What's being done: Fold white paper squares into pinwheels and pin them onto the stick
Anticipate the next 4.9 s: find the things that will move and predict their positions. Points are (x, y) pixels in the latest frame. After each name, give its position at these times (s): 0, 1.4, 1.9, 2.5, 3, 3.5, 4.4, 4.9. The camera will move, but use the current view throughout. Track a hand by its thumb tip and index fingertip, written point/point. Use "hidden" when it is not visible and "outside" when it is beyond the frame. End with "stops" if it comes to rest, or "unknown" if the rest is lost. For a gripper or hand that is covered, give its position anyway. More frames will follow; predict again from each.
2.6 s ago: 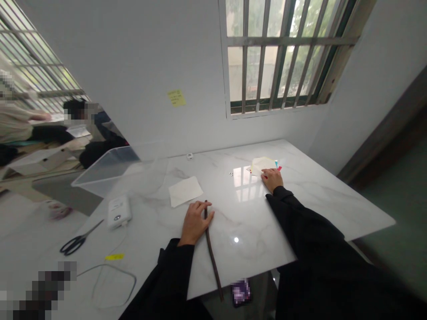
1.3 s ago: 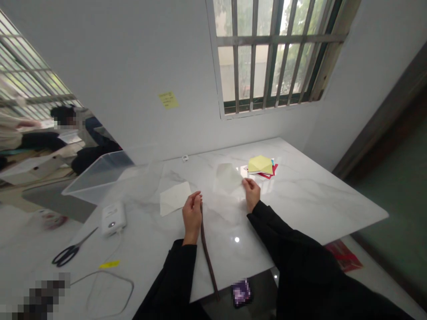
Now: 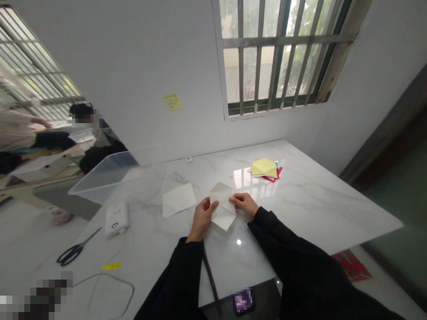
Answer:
left hand: (219, 202)/(218, 197) (215, 197)/(222, 201) (221, 201)/(223, 202) (220, 201)/(223, 203) (219, 200)/(223, 204) (223, 202)/(224, 206) (226, 205)/(225, 206) (227, 206)/(226, 206)

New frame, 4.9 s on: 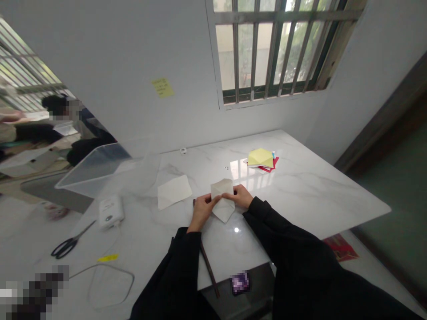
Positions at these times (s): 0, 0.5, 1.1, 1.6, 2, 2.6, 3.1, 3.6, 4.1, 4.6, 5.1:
white folded paper square: (223, 199) (222, 201) (223, 201) (225, 197) (226, 195) (228, 191) (231, 185) (229, 186) (226, 185) (223, 188) (223, 191)
left hand: (222, 197)/(221, 197) (212, 190)/(214, 194) (213, 191)/(213, 196) (217, 193)/(216, 200) (220, 194)/(216, 205) (223, 197)/(217, 207) (221, 195)/(217, 206) (224, 201)/(219, 183) (226, 199)/(224, 199) (222, 195)/(212, 181) (222, 195)/(220, 192)
right hand: (222, 195)/(224, 198) (221, 199)/(223, 201) (222, 200)/(222, 200) (223, 194)/(223, 195) (225, 191)/(224, 191) (226, 188)/(227, 189) (230, 183)/(230, 184) (229, 184)/(228, 184) (225, 189)/(225, 190) (224, 192)/(223, 191) (224, 189)/(227, 195)

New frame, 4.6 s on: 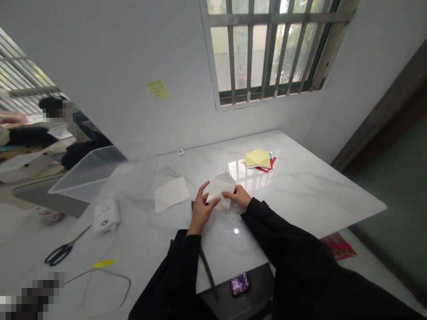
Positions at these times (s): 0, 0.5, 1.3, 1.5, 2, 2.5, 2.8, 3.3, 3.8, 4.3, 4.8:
left hand: (220, 197)/(210, 183) (220, 196)/(218, 193) (216, 193)/(217, 197) (215, 193)/(216, 199) (216, 193)/(215, 200) (215, 194)/(216, 196) (214, 193)/(214, 196) (214, 193)/(214, 196) (214, 193)/(212, 197) (218, 195)/(216, 197) (216, 195)/(215, 193)

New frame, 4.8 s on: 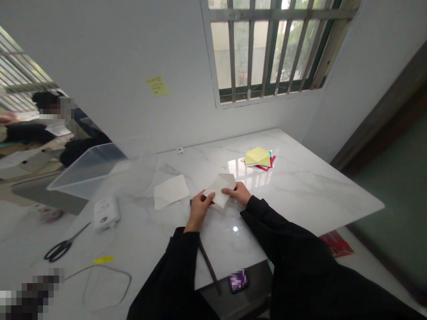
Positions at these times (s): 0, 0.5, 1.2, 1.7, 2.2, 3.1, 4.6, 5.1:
white folded paper square: (221, 190) (218, 192) (219, 193) (219, 193) (219, 195) (218, 196) (205, 191) (209, 193)
small dark-headed pin: hidden hidden hidden (223, 168) (223, 168) (223, 168) (222, 170) (229, 179)
left hand: (215, 192)/(215, 191) (213, 192)/(212, 189) (215, 191)/(215, 194) (216, 193)/(216, 197) (217, 195)/(218, 196) (218, 194)/(218, 194) (202, 190)/(205, 194) (206, 191)/(209, 193)
right hand: (221, 191)/(223, 191) (226, 183)/(224, 190) (222, 190)/(221, 191) (222, 191)/(220, 190) (221, 193)/(221, 194) (226, 183)/(230, 195) (223, 170)/(224, 172) (228, 179)/(230, 181)

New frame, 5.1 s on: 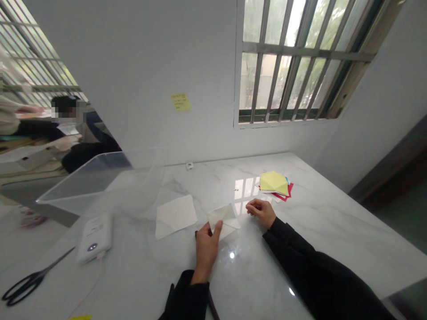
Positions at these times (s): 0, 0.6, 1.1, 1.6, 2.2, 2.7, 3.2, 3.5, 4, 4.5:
white folded paper square: (224, 221) (228, 224) (229, 225) (229, 226) (234, 225) (240, 227) (240, 227) (240, 228) (240, 228) (240, 223)
small dark-headed pin: (247, 207) (238, 217) (232, 224) (231, 225) hidden hidden hidden hidden hidden hidden
left hand: (222, 220)/(223, 221) (227, 222)/(226, 224) (230, 224)/(230, 221) (231, 224)/(231, 222) (233, 227)/(231, 225) (242, 228)/(238, 223) (241, 228)/(237, 223) (242, 228)/(236, 223) (242, 228)/(237, 223) (210, 235)/(201, 225)
right hand: (246, 206)/(247, 208) (238, 219)/(238, 218) (233, 226)/(233, 225) (231, 225)/(233, 225) (234, 225)/(235, 203) (242, 227)/(242, 210) (241, 228)/(243, 219) (241, 229)/(243, 221) (240, 228)/(241, 221) (242, 225)/(241, 219)

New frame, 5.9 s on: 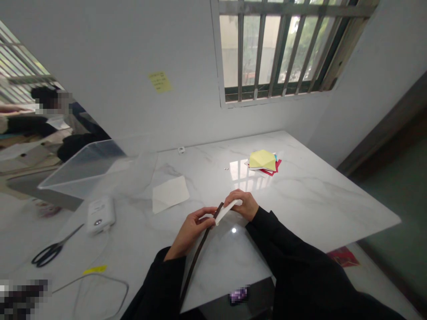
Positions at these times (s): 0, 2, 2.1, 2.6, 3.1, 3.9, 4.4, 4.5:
white folded paper square: (228, 210) (212, 194) (211, 192) (210, 186) (214, 186) (215, 189) stops
long dark brown stick: (198, 252) (196, 247) (196, 247) (205, 240) (196, 242) (193, 245) (191, 249) (190, 251)
left hand: (216, 221)/(219, 211) (208, 211)/(206, 205) (207, 209)/(205, 204) (209, 204)/(206, 202) (209, 204)/(208, 196) (208, 208)/(207, 201) (206, 208)/(204, 202) (207, 209)/(204, 203)

